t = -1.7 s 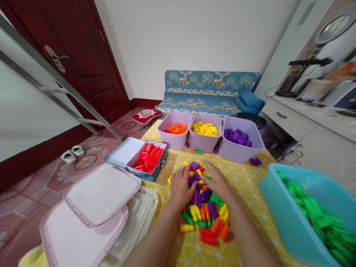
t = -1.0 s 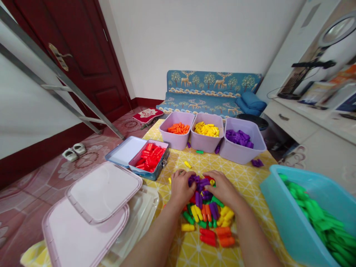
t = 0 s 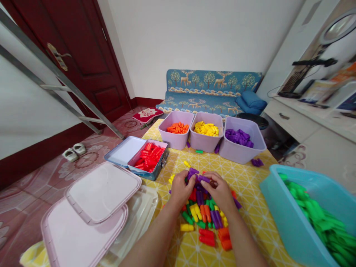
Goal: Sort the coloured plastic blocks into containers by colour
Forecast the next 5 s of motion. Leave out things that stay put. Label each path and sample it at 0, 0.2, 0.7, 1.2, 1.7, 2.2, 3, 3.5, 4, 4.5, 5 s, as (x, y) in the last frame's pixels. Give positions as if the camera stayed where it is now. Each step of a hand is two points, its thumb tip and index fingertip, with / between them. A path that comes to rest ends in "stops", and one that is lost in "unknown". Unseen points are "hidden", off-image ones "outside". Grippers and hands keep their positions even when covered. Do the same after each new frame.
handful of purple blocks: (197, 177) (198, 177) (201, 177) (201, 172) (203, 172) (199, 177) (251, 162) hidden hidden hidden hidden
handful of purple blocks: hidden hidden hidden hidden hidden hidden (202, 188) (201, 176) (204, 184) (250, 127) hidden
left hand: (194, 175)/(194, 180) (193, 179)/(194, 183) (196, 177)/(195, 185) (195, 175)/(194, 183) (196, 176)/(195, 183) (195, 176)/(196, 183) (199, 178)/(201, 185) (200, 180)/(201, 172) (200, 181)/(203, 175) (194, 177)/(198, 175) (204, 188)/(199, 178)
right hand: (203, 181)/(202, 179) (202, 181)/(201, 177) (202, 178)/(199, 170) (208, 174)/(207, 170) (210, 174)/(207, 169) (203, 180)/(200, 177) (250, 168)/(253, 165) (201, 182)/(202, 179) (203, 188)/(203, 181) (240, 143)/(241, 143) unknown

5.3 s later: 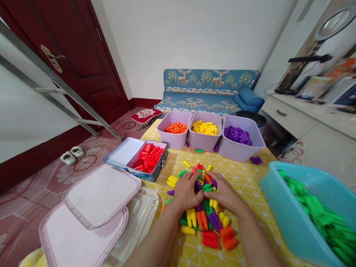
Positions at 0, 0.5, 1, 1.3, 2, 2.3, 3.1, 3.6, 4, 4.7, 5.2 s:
handful of red blocks: hidden hidden hidden hidden (210, 178) (207, 172) (202, 180) (212, 171) (216, 176) (201, 177) (152, 153)
left hand: (201, 192)/(203, 173) (201, 182)/(204, 176) (206, 186)/(202, 191) (198, 176)/(193, 187) (196, 175)/(195, 186) (196, 175)/(199, 183) (203, 183)/(201, 195) (199, 179)/(198, 187) (206, 190)/(206, 175) (202, 180)/(204, 172) (159, 158)/(159, 151)
right hand: (205, 192)/(205, 172) (207, 179)/(204, 172) (206, 180)/(202, 174) (207, 173)/(201, 169) (210, 180)/(207, 173) (206, 174)/(209, 169) (201, 185)/(197, 175) (211, 172)/(209, 172) (214, 178)/(213, 181) (202, 181)/(202, 171) (205, 178)/(204, 171)

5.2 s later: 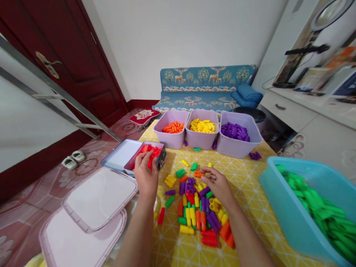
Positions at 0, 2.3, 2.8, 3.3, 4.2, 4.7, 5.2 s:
pile of mixed coloured blocks: (200, 205) (200, 205) (200, 205) (212, 202) (206, 207) (213, 206) (213, 206)
handful of purple blocks: hidden hidden hidden hidden (201, 177) (213, 176) (229, 158)
left hand: (155, 158)/(155, 152) (250, 203)/(260, 202) (252, 205)/(262, 204) (193, 175)/(199, 170) (193, 182)/(196, 167) (202, 175)/(201, 169) (201, 178)/(202, 178)
right hand: (202, 177)/(201, 170) (159, 226)/(148, 208) (149, 221)/(142, 223) (182, 190)/(179, 187) (201, 182)/(200, 174) (214, 176)/(209, 173) (228, 156)/(229, 152)

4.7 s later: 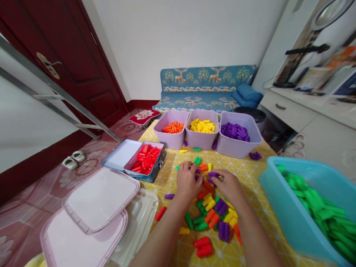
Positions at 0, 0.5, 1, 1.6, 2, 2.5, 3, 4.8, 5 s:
pile of mixed coloured blocks: (211, 208) (211, 208) (211, 208) (203, 201) stops
handful of purple blocks: (213, 177) (229, 158) hidden hidden hidden hidden hidden hidden hidden
handful of purple blocks: hidden hidden hidden (207, 167) (201, 168) (205, 169) (201, 172) hidden hidden
left hand: (202, 175)/(201, 169) (201, 178)/(202, 178) (200, 179)/(202, 178) (201, 173)/(200, 167) (203, 177)/(200, 168) (199, 172)/(200, 175) (197, 170)/(200, 174) (196, 172)/(199, 167) (196, 174)/(196, 163)
right hand: (214, 177)/(209, 173) (228, 156)/(229, 152) (233, 183)/(238, 172) (211, 173)/(208, 165) (221, 167)/(207, 162) (215, 169)/(213, 168) (206, 176)/(203, 173) (229, 140)/(234, 133) (201, 154)/(198, 149)

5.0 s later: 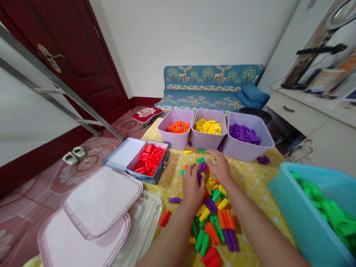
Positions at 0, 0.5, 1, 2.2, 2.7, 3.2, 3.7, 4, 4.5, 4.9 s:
pile of mixed coloured blocks: (212, 209) (212, 209) (212, 209) (208, 212) (207, 211) (208, 214) (209, 211) (212, 204) (213, 192) (207, 198)
green block: (201, 151) (202, 152) (201, 167) hidden hidden hidden hidden hidden hidden hidden
left hand: (202, 177)/(203, 166) (203, 178)/(202, 165) (198, 177)/(200, 164) (205, 173)/(207, 172) (205, 167)/(208, 174) (216, 170)/(217, 169) outside/(202, 222) (216, 228)/(202, 187) (208, 191)/(205, 169) (199, 178)/(199, 172)
right hand: (208, 157)/(205, 151) (199, 157)/(200, 154) (201, 168)/(196, 167) (203, 193)/(203, 171) (207, 182)/(208, 175) (206, 184)/(207, 176) (207, 184)/(208, 176) (211, 182)/(211, 176) (214, 185)/(220, 167) (209, 189)/(209, 173)

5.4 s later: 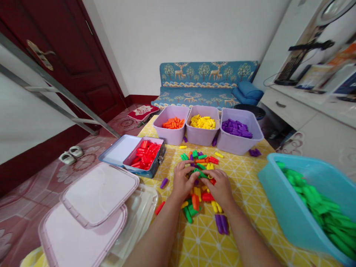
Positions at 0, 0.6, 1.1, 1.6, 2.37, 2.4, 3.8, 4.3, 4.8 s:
handful of green blocks: (199, 172) (197, 176) (199, 177) (203, 183) hidden hidden hidden hidden hidden
handful of green blocks: hidden hidden hidden hidden (206, 176) (206, 176) (252, 158) hidden hidden
left hand: (200, 173)/(199, 172) (193, 167)/(197, 171) (190, 166)/(195, 168) (193, 172)/(194, 166) (189, 174)/(193, 171) (189, 174)/(192, 173) (189, 172)/(193, 166) (191, 172)/(190, 162) (192, 172)/(187, 159)
right hand: (202, 177)/(201, 173) (198, 180)/(197, 177) (197, 179)/(199, 174) (205, 184)/(204, 178) (252, 163)/(245, 158) (238, 164)/(234, 160) (251, 162)/(252, 163) (310, 180)/(284, 160) (211, 155)/(210, 152)

